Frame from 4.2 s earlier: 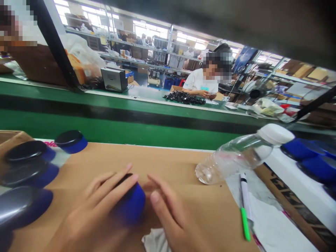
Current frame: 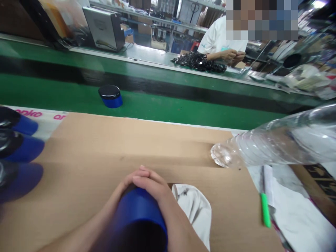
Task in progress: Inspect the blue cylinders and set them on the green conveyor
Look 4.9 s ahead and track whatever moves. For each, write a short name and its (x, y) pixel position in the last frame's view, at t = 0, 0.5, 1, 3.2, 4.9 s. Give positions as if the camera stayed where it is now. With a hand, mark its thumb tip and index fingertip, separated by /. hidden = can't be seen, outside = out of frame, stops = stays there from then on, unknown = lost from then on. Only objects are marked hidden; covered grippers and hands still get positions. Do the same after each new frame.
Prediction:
blue oval cylinder with black top: (138, 220) (140, 217) (135, 218) (136, 212) (130, 213)
right hand: (127, 228)/(125, 178) (128, 230)/(132, 168) (117, 219)/(124, 176) (152, 203)/(148, 180) (244, 142)/(329, 100)

